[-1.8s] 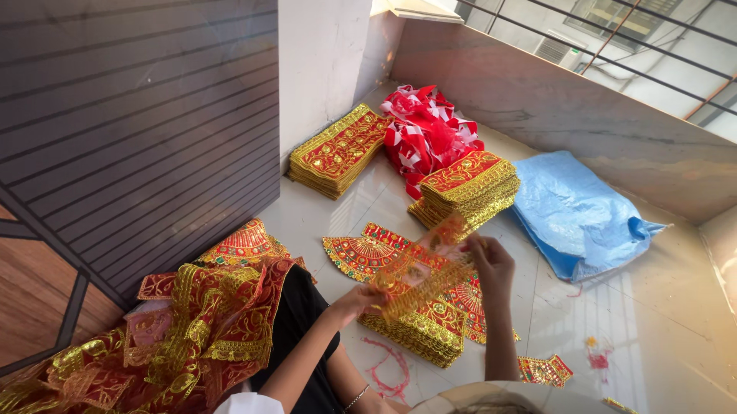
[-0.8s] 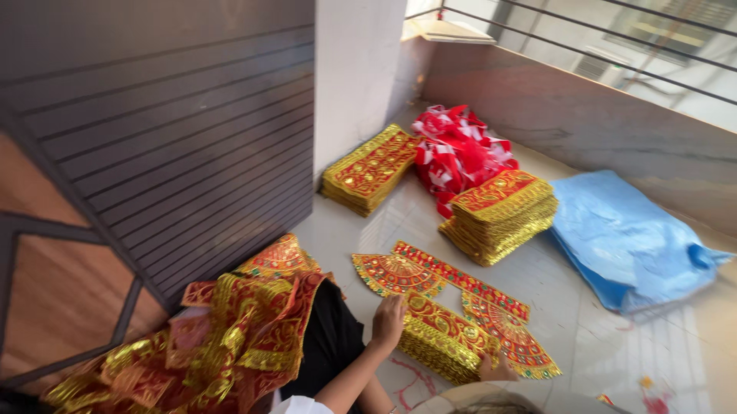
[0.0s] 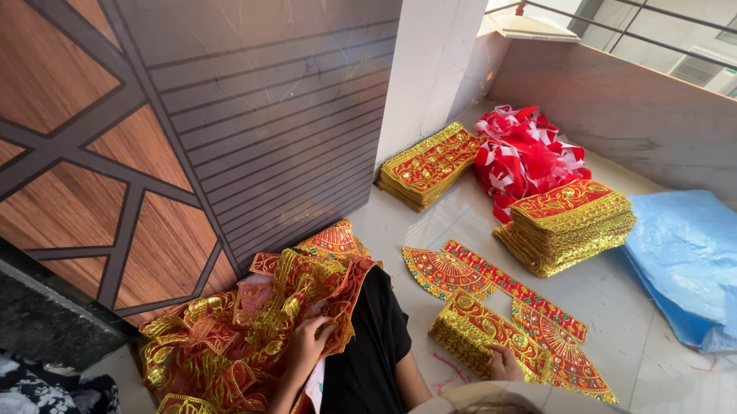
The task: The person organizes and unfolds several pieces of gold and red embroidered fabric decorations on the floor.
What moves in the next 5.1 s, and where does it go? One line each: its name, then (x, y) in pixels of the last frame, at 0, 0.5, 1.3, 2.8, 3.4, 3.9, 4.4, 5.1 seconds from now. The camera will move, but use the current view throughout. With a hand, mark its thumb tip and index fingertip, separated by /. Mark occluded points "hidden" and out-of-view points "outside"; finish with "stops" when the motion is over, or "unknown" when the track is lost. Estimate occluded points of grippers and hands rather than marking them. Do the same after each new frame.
red and gold embroidered fabric strip: (343, 301) (350, 306) (489, 316) (498, 331) (493, 348) (493, 348) (493, 348) hidden
red and gold embroidered fabric strip: hidden hidden (350, 309) (350, 309) (350, 296) (444, 293) (511, 323) (526, 339)
left hand: (337, 330)/(332, 318) (330, 282)/(337, 278) (422, 279)/(437, 278) (442, 317)/(442, 308) (351, 331)/(345, 333) (451, 303)/(458, 290) (486, 327)/(489, 305) (472, 308)/(472, 309)
right hand: (494, 345)/(490, 338) (484, 340)/(476, 333) (523, 313)/(506, 299) (539, 363)/(549, 363) (506, 345)/(511, 339) (472, 325)/(455, 316) (536, 315)/(524, 311) (576, 369)/(564, 363)

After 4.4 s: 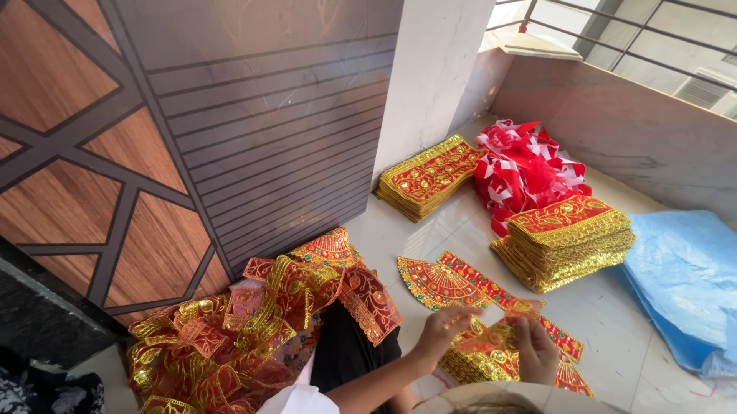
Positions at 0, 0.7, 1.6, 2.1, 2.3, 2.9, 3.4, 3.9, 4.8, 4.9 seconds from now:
red and gold embroidered fabric strip: (495, 328) (511, 345) (490, 343) (474, 347) (474, 347) (474, 347) hidden hidden hidden hidden
red and gold embroidered fabric strip: (368, 304) (368, 304) (368, 304) (368, 307) (366, 290) (435, 340) (482, 325) (480, 338) (478, 339) (484, 341)
left hand: (473, 333)/(477, 310) (462, 314)/(463, 315) (448, 317)/(436, 308) (394, 339)/(375, 292) (389, 321)/(384, 289) (427, 305)/(426, 294) (449, 291)/(449, 291) (444, 302)/(438, 304) (425, 313)/(427, 298) (402, 302)/(402, 290)
right hand: (523, 322)/(511, 317) (563, 377)/(552, 371) (521, 379)/(543, 379) (499, 348)/(518, 346) (486, 338)/(502, 333) (439, 353)/(440, 341) (526, 352)/(527, 348) (530, 367)/(545, 368) (527, 362)/(530, 356) (513, 355)/(515, 350)

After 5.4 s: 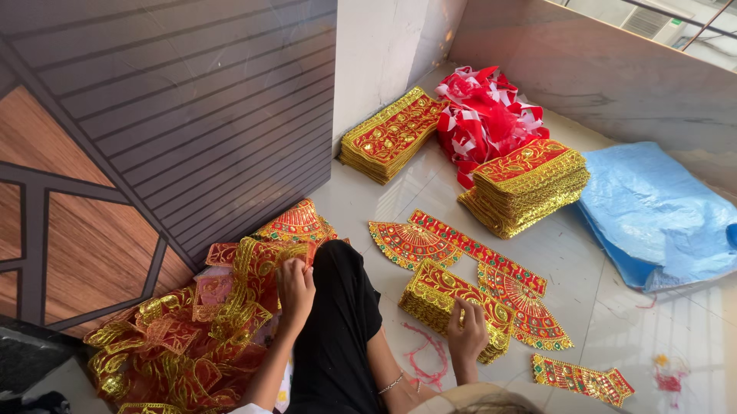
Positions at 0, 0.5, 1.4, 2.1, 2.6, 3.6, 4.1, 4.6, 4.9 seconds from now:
red and gold embroidered fabric strip: (280, 267) (383, 272) (471, 286) (476, 292) (479, 291) (469, 311) (469, 311) (469, 311) hidden
red and gold embroidered fabric strip: hidden hidden hidden hidden hidden (283, 266) (280, 258) (440, 299) (476, 282)
left hand: (310, 267)/(303, 268) (369, 246)/(370, 239) (422, 244)/(421, 253) (420, 270)/(416, 261) (421, 275)/(416, 264) (304, 273)/(285, 259) (310, 267)/(307, 274) (421, 263)/(434, 260) (435, 252)/(436, 251)
right hand: (456, 303)/(459, 299) (448, 319)/(426, 294) (501, 304)/(503, 303) (505, 312)/(523, 306) (499, 318)/(515, 314) (477, 304)/(479, 300) (462, 306)/(457, 301) (451, 309)/(431, 295) (529, 312)/(527, 304)

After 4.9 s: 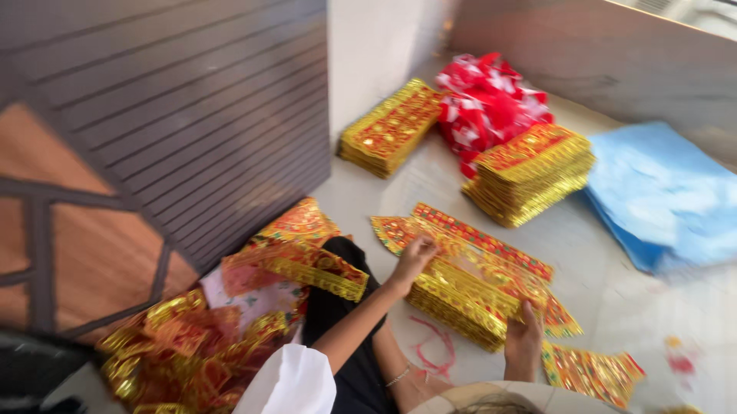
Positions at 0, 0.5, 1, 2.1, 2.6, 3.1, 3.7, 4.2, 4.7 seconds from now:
red and gold embroidered fabric strip: (478, 274) (468, 289) (468, 291) (477, 295) (477, 295) hidden hidden hidden hidden
red and gold embroidered fabric strip: (313, 268) (313, 268) (313, 268) (359, 259) (422, 284) (472, 282) (473, 283) (471, 284) (468, 279)
left hand: (437, 244)/(438, 244) (425, 265)/(421, 264) (424, 265)/(419, 255) (360, 265)/(368, 250) (421, 289)/(430, 288) (429, 262)/(427, 248) (423, 274)/(431, 254) (425, 279)/(428, 259) (381, 252)/(380, 238)
right hand: (532, 304)/(530, 295) (502, 316)/(516, 304) (498, 322)/(507, 313) (424, 299)/(389, 303) (471, 298)/(455, 286) (509, 301)/(524, 290) (512, 305)/(520, 294) (502, 310)/(509, 303) (502, 301)/(505, 293)

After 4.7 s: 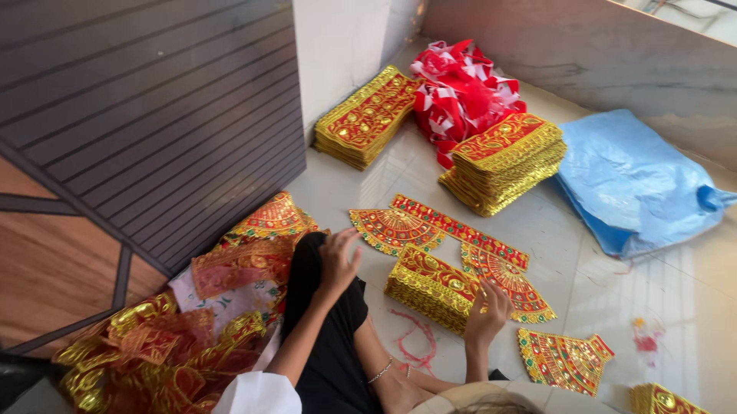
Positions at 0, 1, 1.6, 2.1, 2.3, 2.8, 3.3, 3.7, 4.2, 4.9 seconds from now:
red and gold embroidered fabric strip: (242, 266) (343, 280) (471, 282) (472, 271) (464, 266) (458, 277) (453, 277) stops
left hand: (359, 249)/(358, 235) (386, 278)/(403, 268) (387, 284)/(385, 284) (416, 253)/(420, 251) (414, 247)/(416, 242) (416, 253)/(412, 251) (408, 254)/(406, 254) (413, 259)/(403, 250) (404, 257)/(403, 250) (266, 344)/(247, 313)
right hand: (481, 291)/(484, 283) (409, 311)/(437, 276) (474, 294)/(480, 277) (504, 298)/(504, 291) (504, 301)/(502, 291) (492, 302)/(512, 299) (485, 302)/(499, 298) (481, 304)/(498, 300) (481, 305)/(498, 302) (478, 287)/(478, 284)

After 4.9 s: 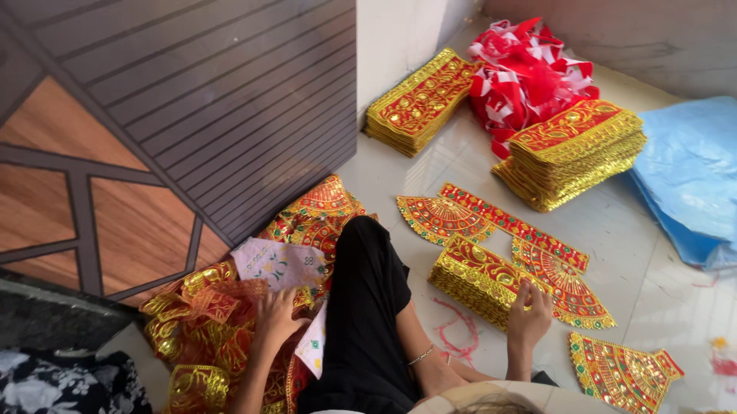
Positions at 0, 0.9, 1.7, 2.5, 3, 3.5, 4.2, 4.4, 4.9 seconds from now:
red and gold embroidered fabric strip: (271, 306) (464, 347) (543, 281) (524, 274) (539, 277) (527, 279) (505, 276) stops
red and gold embroidered fabric strip: hidden hidden hidden hidden hidden hidden (292, 309) (294, 303) (367, 269)
left hand: (307, 314)/(292, 283) (430, 256)/(440, 261) (443, 222)/(474, 240) (447, 251)/(457, 241) (467, 251)/(465, 247) (486, 278)/(495, 263) (400, 285)/(400, 257) (320, 314)/(322, 271) (387, 279)/(395, 256)
right hand: (525, 285)/(525, 282) (459, 292)/(415, 278) (540, 292)/(571, 278) (534, 293)/(545, 288) (533, 292)/(542, 287) (501, 289)/(525, 277) (472, 284)/(482, 274) (428, 289)/(434, 276) (450, 297)/(408, 284)

